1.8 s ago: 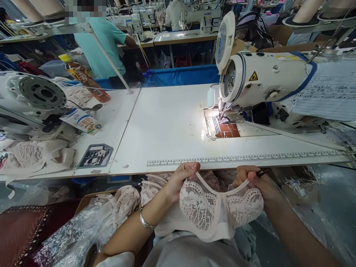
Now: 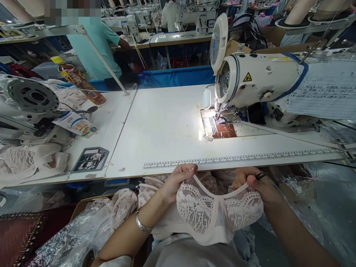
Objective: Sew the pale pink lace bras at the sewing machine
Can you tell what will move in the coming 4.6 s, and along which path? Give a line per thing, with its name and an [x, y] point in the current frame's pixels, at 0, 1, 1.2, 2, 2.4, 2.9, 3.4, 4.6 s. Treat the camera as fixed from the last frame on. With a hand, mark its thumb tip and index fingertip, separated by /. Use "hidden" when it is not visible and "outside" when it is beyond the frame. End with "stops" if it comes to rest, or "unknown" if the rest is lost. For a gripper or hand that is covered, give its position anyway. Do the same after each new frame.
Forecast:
pale pink lace bra: [214, 212] [215, 212] [215, 212] [207, 220] [207, 218] [211, 221] hidden [230, 201]
orange and black thread snips: [260, 176] [259, 177] [259, 176] [234, 196] [235, 195] [246, 206] hidden [276, 208]
left hand: [197, 169]/[185, 179] [198, 169]/[186, 180] [197, 169]/[186, 179] [202, 172]/[189, 182] [200, 171]/[188, 179] [211, 171]/[198, 177] [229, 185]/[231, 181] [217, 177]/[211, 176]
right hand: [249, 178]/[250, 190] [250, 177]/[252, 191] [248, 176]/[251, 190] [217, 201]/[223, 213] [221, 207]/[223, 213] [231, 218]/[234, 220] unknown

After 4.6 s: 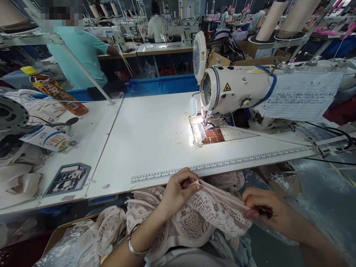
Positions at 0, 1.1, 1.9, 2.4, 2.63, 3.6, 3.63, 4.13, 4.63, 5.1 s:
pale pink lace bra: [221, 209] [225, 199] [244, 212] [254, 208] [259, 206] [255, 205] [255, 205] [252, 204] [241, 200] [241, 195]
orange and black thread snips: [264, 211] [277, 189] [277, 207] [302, 198] [311, 197] [295, 193] [295, 193] [283, 200] [274, 205] [282, 204]
left hand: [206, 186]/[201, 185] [199, 180]/[199, 180] [241, 194]/[236, 199] [256, 193]/[245, 198] [259, 193]/[249, 197] [274, 190]/[267, 194] [273, 190]/[267, 194] [269, 186]/[262, 191] [269, 181]/[260, 180] [265, 174]/[255, 175]
right hand: [241, 206]/[250, 217] [257, 185]/[259, 191] [250, 199]/[253, 199] [274, 188]/[279, 199] [281, 185]/[286, 193] [277, 186]/[266, 190] [276, 186]/[265, 188] [292, 183]/[275, 183] [258, 200]/[253, 194] [263, 199]/[262, 201]

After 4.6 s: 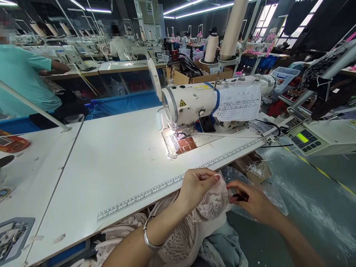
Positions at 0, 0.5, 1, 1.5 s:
pale pink lace bra: [213, 202] [211, 198] [251, 216] [206, 229]
left hand: [226, 178]/[222, 179] [222, 173]/[218, 176] [221, 196]/[228, 168] outside
right hand: [228, 196]/[224, 192] [230, 195]/[231, 196] unknown

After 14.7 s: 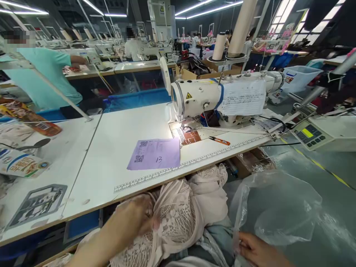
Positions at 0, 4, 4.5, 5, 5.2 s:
clear plastic bag: [277, 209] outside [229, 209] stops
bundle of pale pink lace bras: [175, 215] [263, 261] hidden hidden hidden
left hand: [152, 213]/[148, 204] outside/[253, 266] [190, 221]/[196, 217] unknown
right hand: [232, 247]/[235, 255] outside [215, 125]/[210, 120] [210, 117]/[209, 114] [215, 153]/[213, 151]

